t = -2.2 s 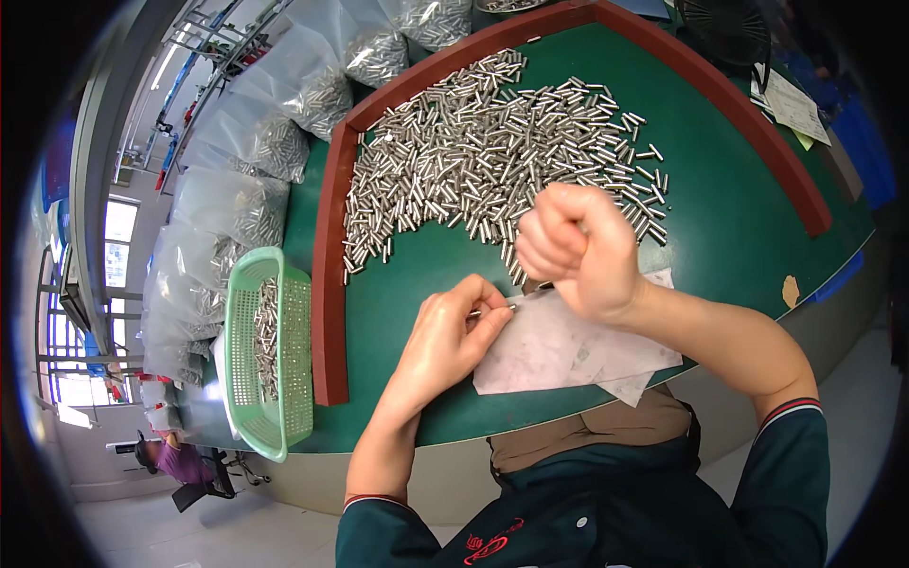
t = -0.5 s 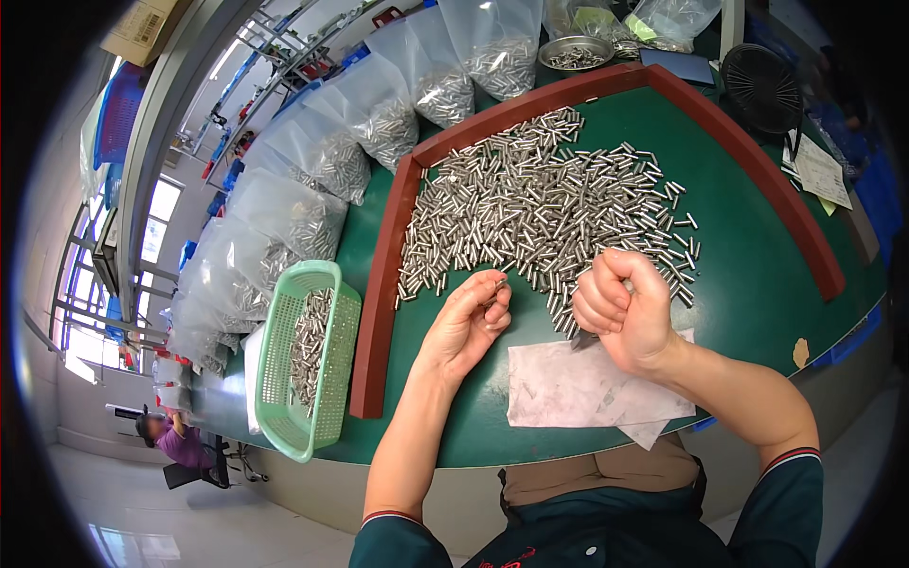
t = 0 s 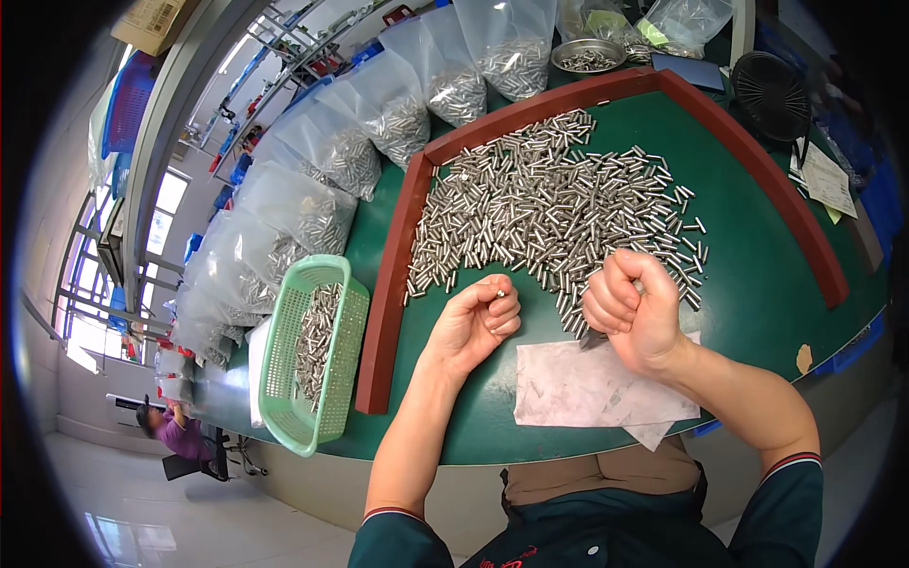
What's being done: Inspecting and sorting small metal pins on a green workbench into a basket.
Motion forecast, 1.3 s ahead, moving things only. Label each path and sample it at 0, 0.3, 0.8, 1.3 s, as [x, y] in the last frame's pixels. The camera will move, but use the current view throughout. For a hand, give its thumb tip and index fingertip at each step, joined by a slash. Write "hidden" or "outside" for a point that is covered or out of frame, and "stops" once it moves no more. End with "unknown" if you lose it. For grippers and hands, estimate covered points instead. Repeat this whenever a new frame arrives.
left hand: [490, 287]/[498, 293] [493, 286]/[500, 289] [490, 282]/[503, 280] [517, 289]/[518, 283]

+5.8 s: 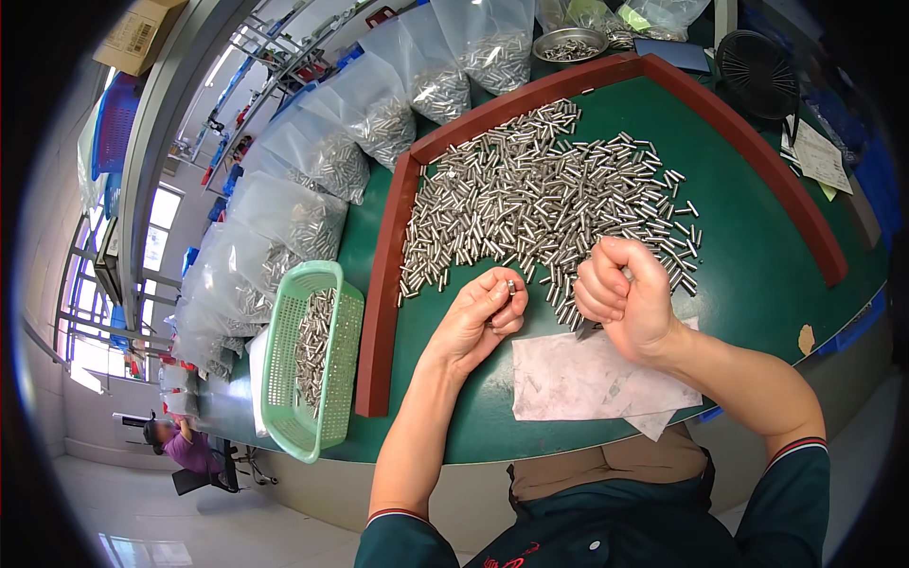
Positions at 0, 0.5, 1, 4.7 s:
handful of small metal pins: [508, 290] [490, 305] [492, 294] [525, 353]
left hand: [502, 282]/[514, 287] [488, 269]/[503, 288] [521, 280]/[515, 281] [546, 353]/[531, 348]
right hand: [601, 240]/[626, 289] [600, 243]/[625, 290] [599, 244]/[625, 290] [576, 288]/[602, 332]

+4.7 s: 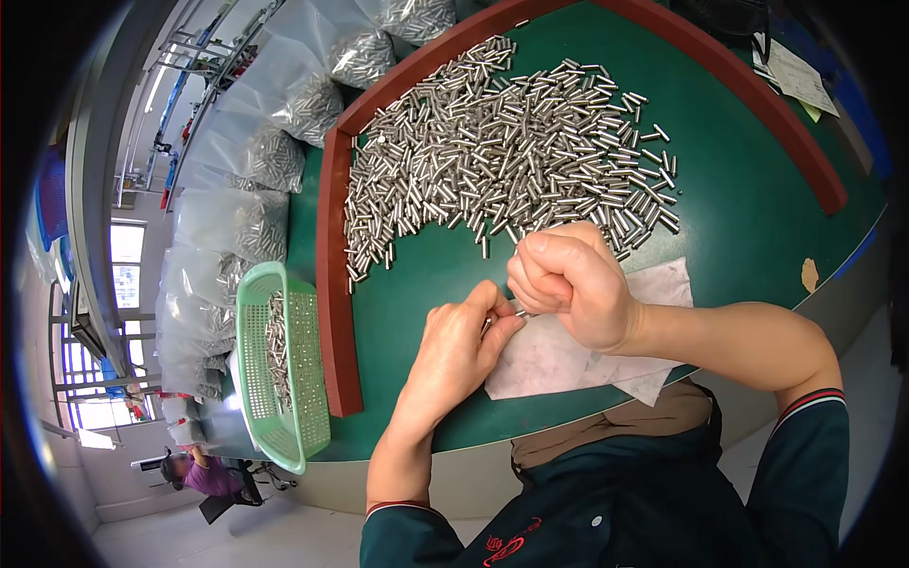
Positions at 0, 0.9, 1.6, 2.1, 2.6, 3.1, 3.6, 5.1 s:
handful of small metal pins: [490, 322] [488, 318] [457, 261] [451, 254] [445, 245] [452, 253] [464, 262] [482, 328]
left hand: [514, 319]/[496, 316] [517, 317]/[506, 308] [442, 258]/[452, 253] [439, 244]/[459, 254] [437, 254]/[435, 260] [441, 250]/[452, 242] [449, 259]/[462, 255] [505, 327]/[500, 320]
right hand: [529, 243]/[570, 292] [509, 274]/[539, 303] unknown

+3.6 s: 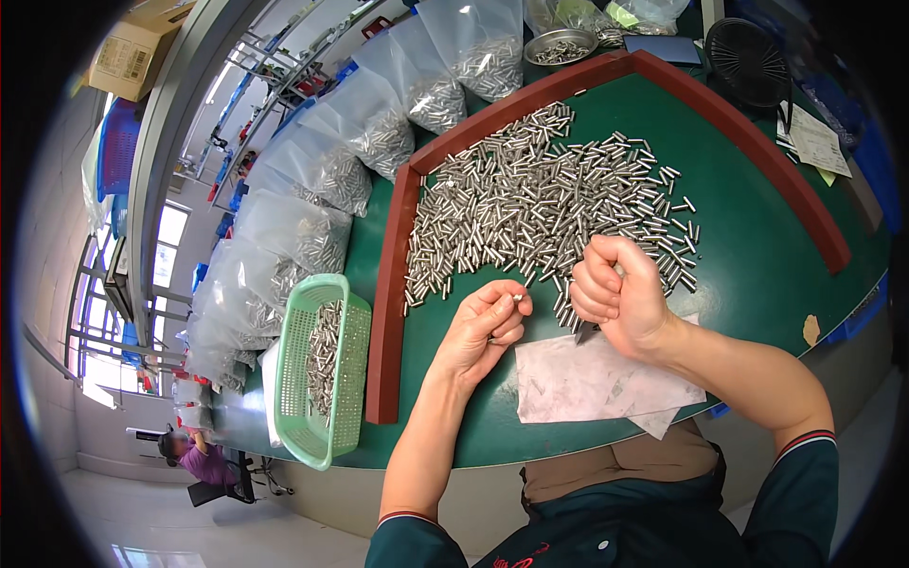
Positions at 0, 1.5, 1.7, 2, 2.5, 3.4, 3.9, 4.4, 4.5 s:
handful of small metal pins: [514, 300] [520, 359] [520, 359] [520, 359] [521, 353] [507, 299] [495, 311] stops
left hand: [502, 295]/[513, 293] [540, 360]/[536, 354] [540, 360]/[536, 354] [545, 358]/[534, 359] [549, 354]/[540, 348] [498, 294]/[507, 292] [491, 288]/[512, 284] [479, 282]/[509, 283] [483, 283]/[511, 283]
right hand: [591, 241]/[620, 284] [566, 282]/[597, 328] unknown

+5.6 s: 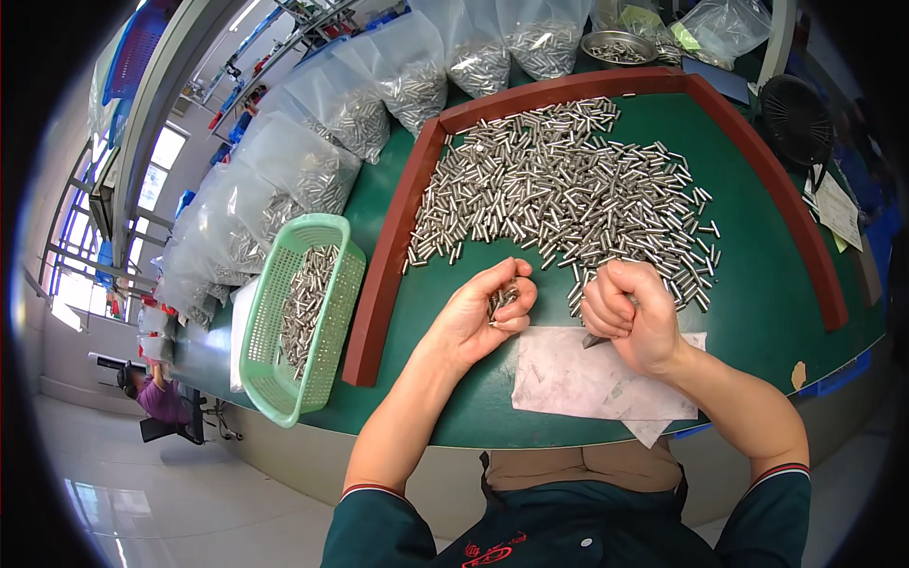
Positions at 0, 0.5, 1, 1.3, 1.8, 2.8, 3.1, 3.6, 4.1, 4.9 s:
few small metal pins: hidden hidden hidden [553, 265] [528, 268] [518, 261] [513, 262] hidden hidden [526, 265]
left hand: [507, 262]/[522, 272] [268, 263]/[266, 262] [509, 250]/[504, 247] [543, 273]/[537, 269] [518, 267]/[523, 261] [510, 259]/[530, 260] [504, 260]/[530, 259] [520, 265]/[525, 265] [545, 263]/[536, 260] [518, 257]/[522, 255]
right hand: [613, 264]/[633, 314] [601, 340]/[616, 363] [579, 365]/[614, 371] [579, 362]/[611, 371] [579, 357]/[610, 368] [586, 346]/[611, 372] [581, 351]/[607, 367] stops

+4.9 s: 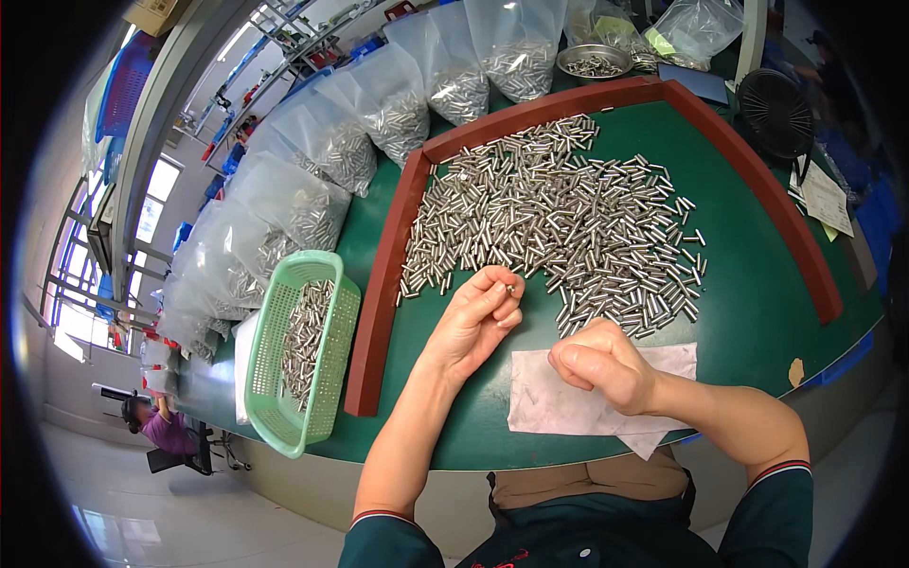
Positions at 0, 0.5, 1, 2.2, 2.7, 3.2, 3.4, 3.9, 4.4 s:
few small metal pins: [510, 290] [498, 286] [489, 303] [509, 281] [508, 284] [496, 303] [496, 297] [508, 288] [520, 279]
left hand: [501, 283]/[506, 280] [493, 280]/[507, 276] [497, 280]/[507, 286] [497, 280]/[503, 275] [499, 282]/[508, 279] [494, 273]/[509, 277] [529, 288]/[525, 288] [545, 296]/[537, 287] [513, 283]/[520, 266]

